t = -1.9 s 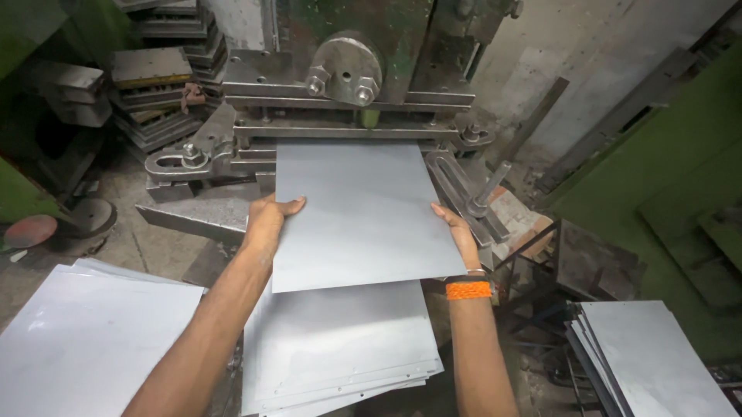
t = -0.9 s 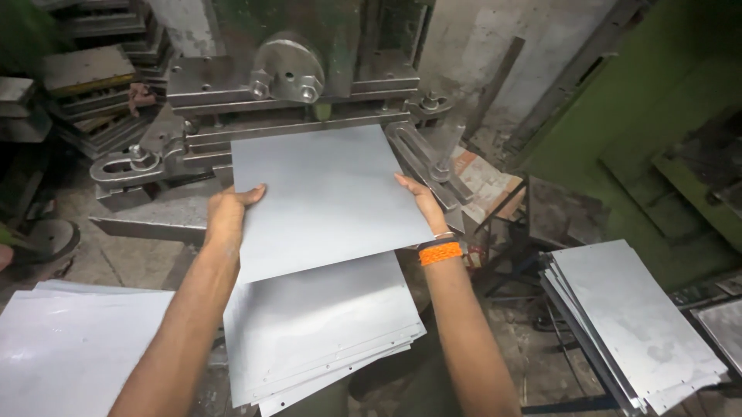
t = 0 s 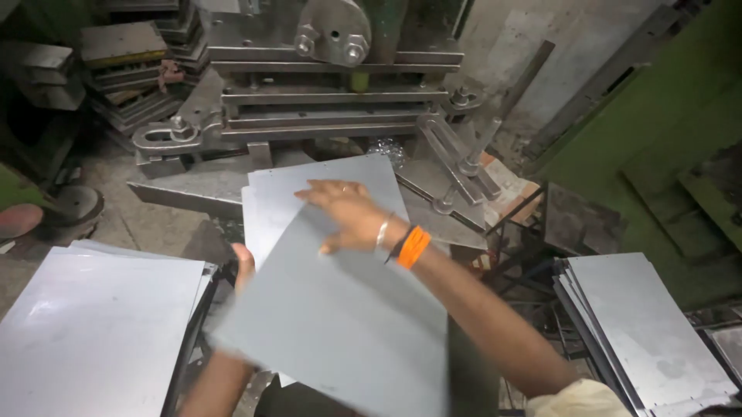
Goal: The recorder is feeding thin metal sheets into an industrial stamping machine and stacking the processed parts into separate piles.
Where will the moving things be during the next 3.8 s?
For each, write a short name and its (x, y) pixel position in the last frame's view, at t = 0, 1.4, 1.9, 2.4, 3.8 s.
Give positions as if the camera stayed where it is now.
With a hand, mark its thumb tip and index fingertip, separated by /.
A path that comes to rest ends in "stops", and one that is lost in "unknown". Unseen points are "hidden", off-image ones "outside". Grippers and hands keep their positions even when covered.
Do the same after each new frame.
thin metal sheet: (336, 313) (349, 184) (347, 181) (349, 184) hidden
stack of punched metal sheets: (284, 208) (284, 208) (284, 208) (284, 208) (335, 287)
left hand: (247, 261)/(295, 257) (298, 172)/(282, 157) (296, 168)/(281, 156) (298, 170)/(282, 157) (278, 251)/(255, 249)
right hand: (322, 255)/(298, 194) (423, 174)/(418, 165) (424, 171)/(420, 166) (423, 167)/(419, 162) (384, 259)/(404, 263)

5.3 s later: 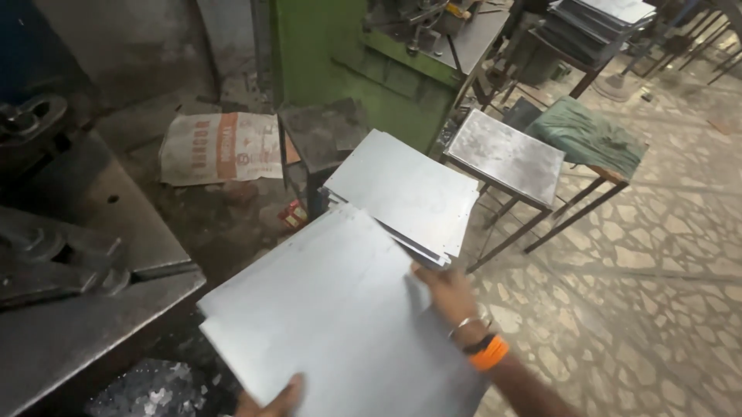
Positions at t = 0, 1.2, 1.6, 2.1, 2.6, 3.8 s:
stack of punched metal sheets: (342, 324) (406, 177) (411, 181) (394, 212) stops
left hand: (296, 384)/(276, 367) (374, 268)/(359, 256) (349, 248)/(335, 241) (214, 321)/(203, 307) outside outside
right hand: (416, 267)/(425, 279) (410, 176)/(421, 157) (398, 192)/(408, 175) (248, 291)/(248, 281) outside outside

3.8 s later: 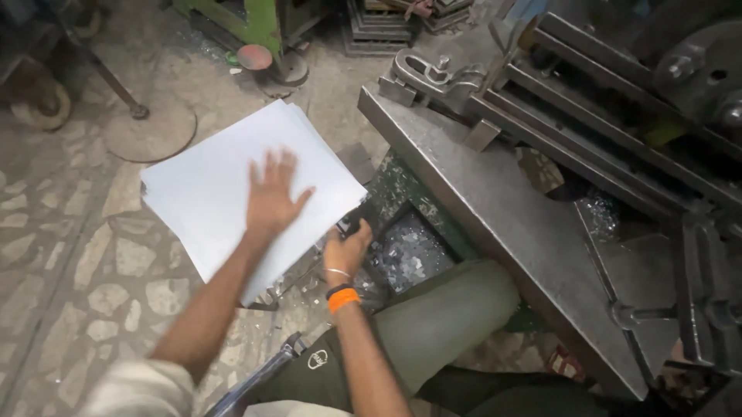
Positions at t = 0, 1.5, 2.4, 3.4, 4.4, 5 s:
thin metal sheet: (249, 197) (260, 191) (271, 206) (568, 238) (588, 223) (587, 222)
left hand: (314, 188)/(294, 159) (379, 190)/(374, 188) (278, 200)/(251, 177) (492, 194)/(485, 182) (520, 176)/(511, 162) (525, 172)/(514, 156)
right hand: (333, 229)/(361, 218) (339, 221)/(345, 228) (303, 221)/(309, 232) (627, 278)/(625, 260) (628, 270)/(635, 253) (634, 259)/(635, 249)

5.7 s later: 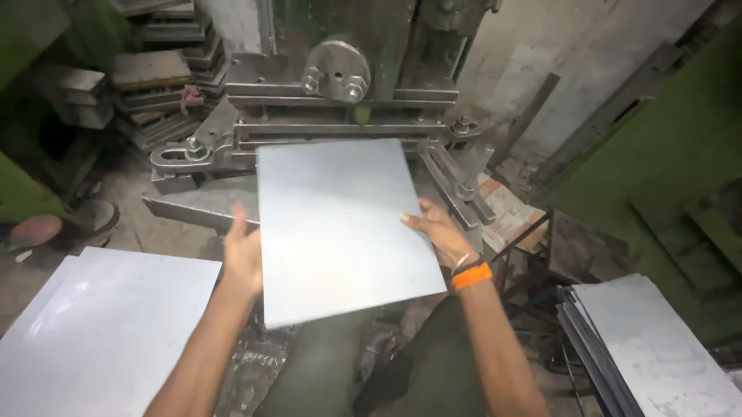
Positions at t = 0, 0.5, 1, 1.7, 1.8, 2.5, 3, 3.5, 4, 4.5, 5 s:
thin metal sheet: (344, 226) (343, 304) (339, 239) (350, 207) (351, 205) (353, 202) (355, 204) (345, 241) (320, 289) (334, 295) (334, 295)
thin metal sheet: (104, 336) (104, 336) (104, 336) (104, 336) (104, 336) (104, 336) (104, 336) (104, 336) (104, 336) (104, 336) (52, 400)
left hand: (237, 210)/(287, 207) (252, 294)/(259, 295) (279, 232)/(277, 230) (295, 199)/(283, 187) (298, 197)/(286, 185) (299, 196)/(288, 184) (300, 192)/(289, 180) (291, 232)/(284, 225) (248, 267)/(247, 274) (155, 253)/(159, 247) (156, 357)/(118, 346)
right hand: (402, 218)/(406, 201) (293, 272)/(293, 212) (411, 233)/(412, 213) (423, 208)/(419, 202) (423, 211)/(417, 200) (428, 205)/(423, 197) (430, 203)/(420, 194) (416, 247)/(417, 242) (411, 258)/(413, 269) (189, 331)/(192, 303) (181, 389)/(207, 371)

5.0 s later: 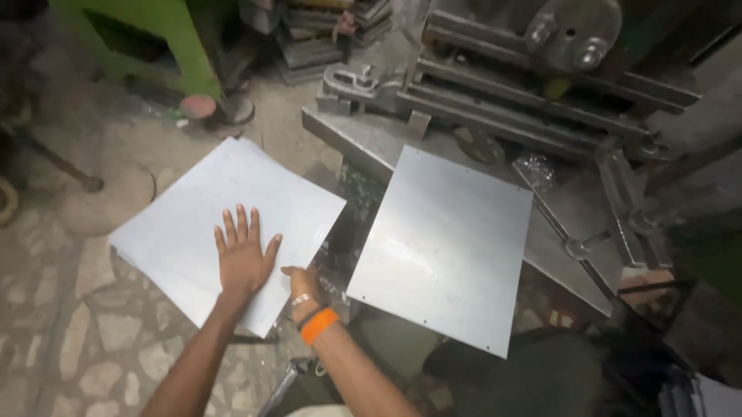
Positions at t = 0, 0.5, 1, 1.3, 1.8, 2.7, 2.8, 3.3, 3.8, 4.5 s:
thin metal sheet: (230, 232) (229, 224) (213, 231) (214, 232) (215, 228) (227, 232) (227, 228) (292, 217) (485, 188) (498, 182)
left hand: (279, 235)/(254, 213) (288, 217)/(267, 192) (337, 196)/(337, 182) (336, 196)/(332, 187) (337, 193)/(333, 186) (284, 193)/(275, 164) (239, 225)/(210, 203) (238, 203)/(213, 190) (434, 154)/(424, 147) (455, 149)/(444, 137)
right hand: (283, 269)/(302, 265) (293, 263)/(297, 261) (286, 262)/(291, 261) (287, 262)/(294, 262) (287, 262)/(294, 262) (272, 275)/(295, 275) (259, 278)/(277, 275) (338, 232)/(350, 208) (562, 228)/(567, 216) (562, 234)/(564, 213)

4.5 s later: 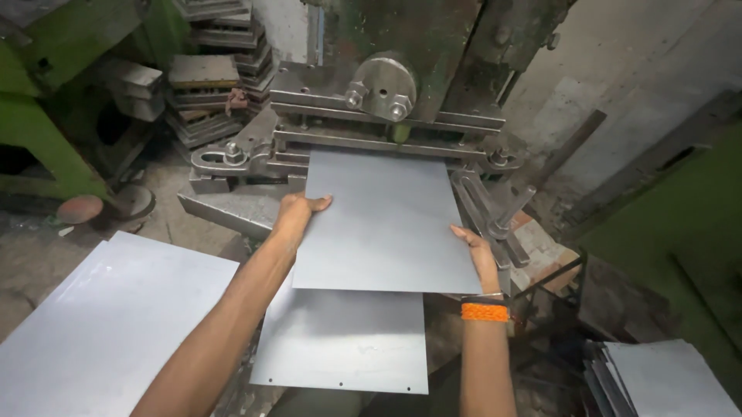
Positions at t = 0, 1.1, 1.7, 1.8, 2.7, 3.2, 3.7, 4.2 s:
thin metal sheet: (383, 220) (340, 274) (374, 235) (373, 225) (380, 220) (382, 226) (375, 223) (343, 307)
left hand: (330, 203)/(322, 194) (245, 222)/(309, 231) (310, 213)/(318, 213) (316, 199)/(318, 195) (334, 190)/(321, 187) (336, 191)/(324, 188) (331, 192)/(322, 193) (198, 200)/(187, 188)
right hand: (453, 247)/(448, 229) (404, 248)/(401, 214) (444, 231)/(446, 215) (449, 221)/(451, 212) (452, 208)/(447, 209) (455, 213)/(451, 209) (440, 212)/(442, 207) (314, 227)/(304, 223)

